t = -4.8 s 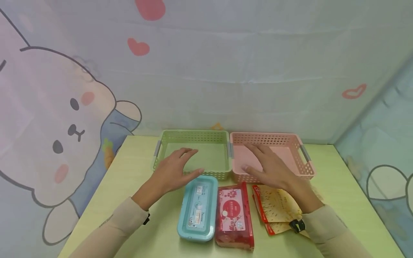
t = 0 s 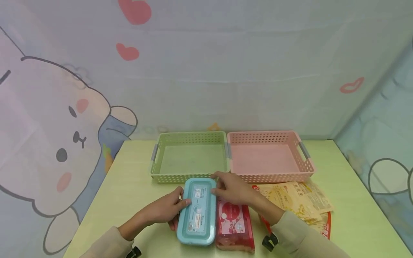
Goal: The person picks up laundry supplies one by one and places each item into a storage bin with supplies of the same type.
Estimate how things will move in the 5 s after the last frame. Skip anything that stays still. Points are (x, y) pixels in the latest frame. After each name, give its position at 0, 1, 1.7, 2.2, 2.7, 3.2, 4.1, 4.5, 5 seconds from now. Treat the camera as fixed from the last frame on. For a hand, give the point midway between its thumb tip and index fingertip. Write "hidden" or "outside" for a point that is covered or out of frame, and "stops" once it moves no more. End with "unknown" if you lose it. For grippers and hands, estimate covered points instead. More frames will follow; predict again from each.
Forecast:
light blue lidded laundry pod box: (198, 211) (196, 200) (195, 189) (195, 177) (195, 175) (193, 170) (187, 161) (183, 156) (181, 154)
left hand: (188, 197) (185, 187) (181, 178) (183, 168) (183, 164) (182, 157) (176, 148) (174, 144) (171, 141)
right hand: (210, 181) (207, 170) (208, 165) (208, 161) (208, 160) (207, 155) (201, 147) (198, 143) (195, 141)

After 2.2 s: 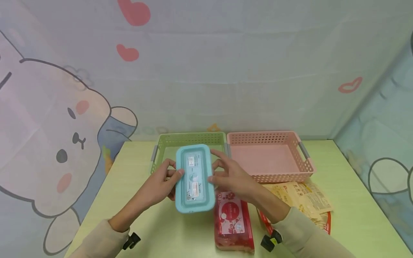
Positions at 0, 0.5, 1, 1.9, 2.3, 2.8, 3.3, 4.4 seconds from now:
light blue lidded laundry pod box: (194, 178) (194, 176) (192, 170) (186, 161) (183, 157) (180, 154) (176, 148) (173, 141)
left hand: (183, 169) (183, 164) (181, 158) (175, 149) (174, 144) (171, 142) (167, 138) (165, 132)
right hand: (208, 162) (208, 160) (206, 155) (201, 148) (197, 143) (194, 142) (190, 138) (187, 138)

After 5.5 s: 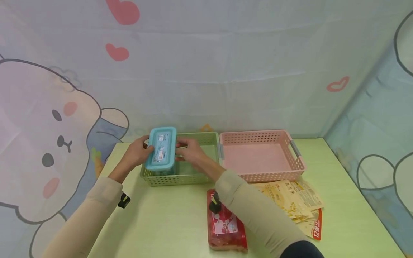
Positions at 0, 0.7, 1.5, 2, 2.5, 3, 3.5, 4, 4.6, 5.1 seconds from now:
left hand: (153, 140) (152, 145) (151, 147) (151, 147) (151, 147) (152, 147) (152, 147) (154, 145) (165, 146) (170, 148)
right hand: (175, 145) (173, 149) (171, 151) (171, 153) (171, 153) (171, 154) (171, 155) (172, 153) (172, 157) (176, 156)

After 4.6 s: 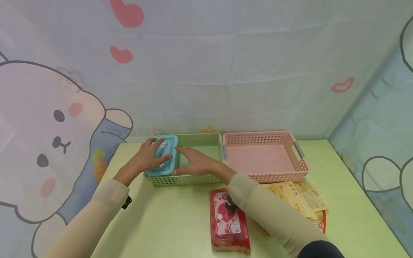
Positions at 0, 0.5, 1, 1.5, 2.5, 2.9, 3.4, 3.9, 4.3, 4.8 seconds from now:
left hand: (168, 146) (173, 148) (178, 149) (182, 152) (203, 170) (212, 186) (221, 196) (221, 196) (220, 196) (216, 196)
right hand: (175, 157) (179, 157) (185, 156) (193, 158) (213, 170) (221, 181) (231, 182) (233, 185) (232, 189) (228, 187)

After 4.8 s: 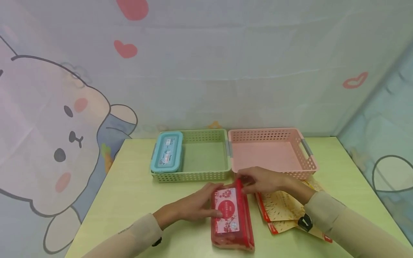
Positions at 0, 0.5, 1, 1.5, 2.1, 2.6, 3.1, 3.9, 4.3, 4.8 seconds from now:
red lidded laundry pod box: (232, 216) (230, 216) (230, 215) (229, 215) (229, 215) (227, 215) (225, 211) (223, 208) stops
left hand: (221, 194) (219, 195) (220, 192) (227, 188) (229, 191) (225, 188) (222, 185) (219, 183) (217, 182) (215, 186)
right hand: (234, 185) (231, 185) (231, 185) (228, 184) (226, 184) (229, 184) (234, 190) (234, 197) (233, 196) (231, 195)

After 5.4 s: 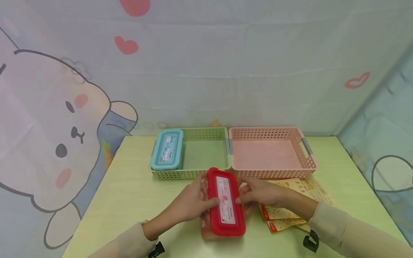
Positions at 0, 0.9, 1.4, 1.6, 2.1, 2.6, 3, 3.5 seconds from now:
red lidded laundry pod box: (223, 203) (221, 187) (218, 180) (216, 176) (212, 166) (210, 157) (208, 152) (206, 147)
left hand: (213, 183) (207, 171) (204, 164) (202, 161) (199, 152) (197, 144) (196, 139) (194, 136)
right hand: (232, 189) (229, 176) (227, 169) (225, 166) (223, 158) (221, 149) (220, 145) (218, 139)

